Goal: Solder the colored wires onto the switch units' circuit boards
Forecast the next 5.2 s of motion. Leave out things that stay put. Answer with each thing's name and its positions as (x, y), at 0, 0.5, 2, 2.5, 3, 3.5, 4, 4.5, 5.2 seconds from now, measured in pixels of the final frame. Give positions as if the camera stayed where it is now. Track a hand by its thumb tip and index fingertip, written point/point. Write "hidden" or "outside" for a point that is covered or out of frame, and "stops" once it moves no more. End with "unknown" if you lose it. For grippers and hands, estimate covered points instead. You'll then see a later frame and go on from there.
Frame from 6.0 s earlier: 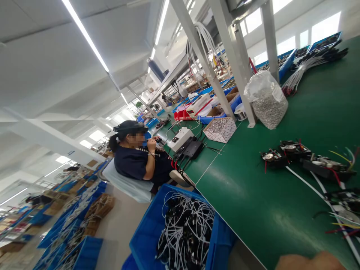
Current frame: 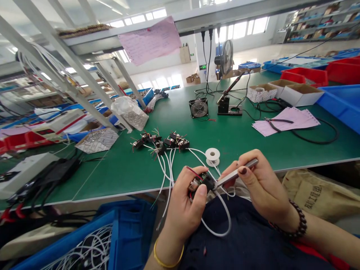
left hand: (205, 182)/(208, 172) (206, 187)/(209, 176) (208, 190)/(212, 179) (209, 189)/(212, 178) (207, 188)/(212, 178) (207, 188)/(210, 177) (208, 188)/(211, 177) (209, 187)/(211, 175) (211, 187)/(214, 175)
right hand: (239, 167)/(239, 171) (240, 167)/(236, 174) (244, 164)/(238, 174) (241, 166)/(235, 176) (242, 166)/(236, 177) (242, 166)/(234, 171) (243, 166)/(234, 167) (244, 166)/(234, 176) (246, 165)/(240, 173)

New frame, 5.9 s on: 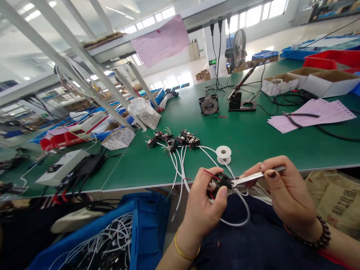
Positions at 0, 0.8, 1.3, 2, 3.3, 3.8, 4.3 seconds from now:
silver open-end wrench: (258, 175) (266, 176) (258, 176) (253, 177) (257, 182) (252, 181) (247, 175)
black switch unit with white cable: (220, 184) (201, 149) (189, 151) (173, 163) (176, 172) (184, 179) (197, 187)
left hand: (224, 188)/(223, 174) (200, 137)/(207, 145) (186, 138)/(195, 146) (171, 151)/(179, 160) (175, 161)/(180, 168) unknown
right hand: (268, 171)/(263, 175) (278, 167)/(272, 172) (265, 165)/(261, 172) (261, 165)/(257, 174) (262, 171)/(264, 170) (254, 173)/(255, 178) (253, 168)/(251, 172)

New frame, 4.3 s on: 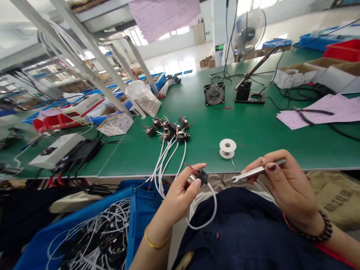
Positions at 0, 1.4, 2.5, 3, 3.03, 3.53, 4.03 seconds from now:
silver open-end wrench: (258, 170) (261, 175) (262, 177) (259, 178) (258, 178) (254, 175) (253, 174)
black switch unit with white cable: (198, 178) (216, 179) (215, 180) (217, 180) (218, 181) stops
left hand: (201, 178)/(204, 168) (219, 180)/(223, 169) (218, 179)/(220, 168) (222, 180)/(223, 169) (222, 180)/(224, 170) (223, 182)/(225, 173) (224, 183)/(225, 173)
right hand: (266, 163)/(262, 167) (269, 169)/(262, 173) (271, 173)/(263, 176) (266, 174)/(257, 177) (265, 173)/(255, 176) (261, 165)/(253, 175) (261, 162)/(253, 173)

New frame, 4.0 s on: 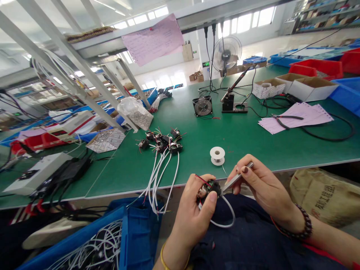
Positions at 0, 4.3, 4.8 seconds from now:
silver open-end wrench: (236, 178) (247, 186) (248, 184)
left hand: (214, 190)/(216, 180) (216, 199)/(216, 183) (213, 194)/(215, 181)
right hand: (241, 166)/(237, 178) (253, 175)/(247, 183) (257, 173)/(253, 181)

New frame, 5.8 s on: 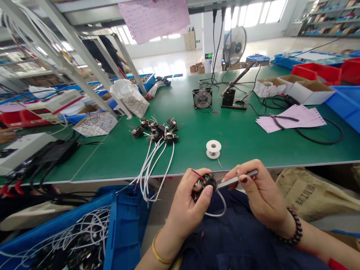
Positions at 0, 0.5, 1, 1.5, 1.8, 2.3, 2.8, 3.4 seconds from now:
right hand: (240, 174)/(234, 177) (242, 167)/(238, 176) (245, 166)/(238, 177) (244, 164)/(237, 175) (244, 168)/(237, 178) (243, 166)/(232, 179) (244, 168)/(233, 178) (245, 175)/(240, 177)

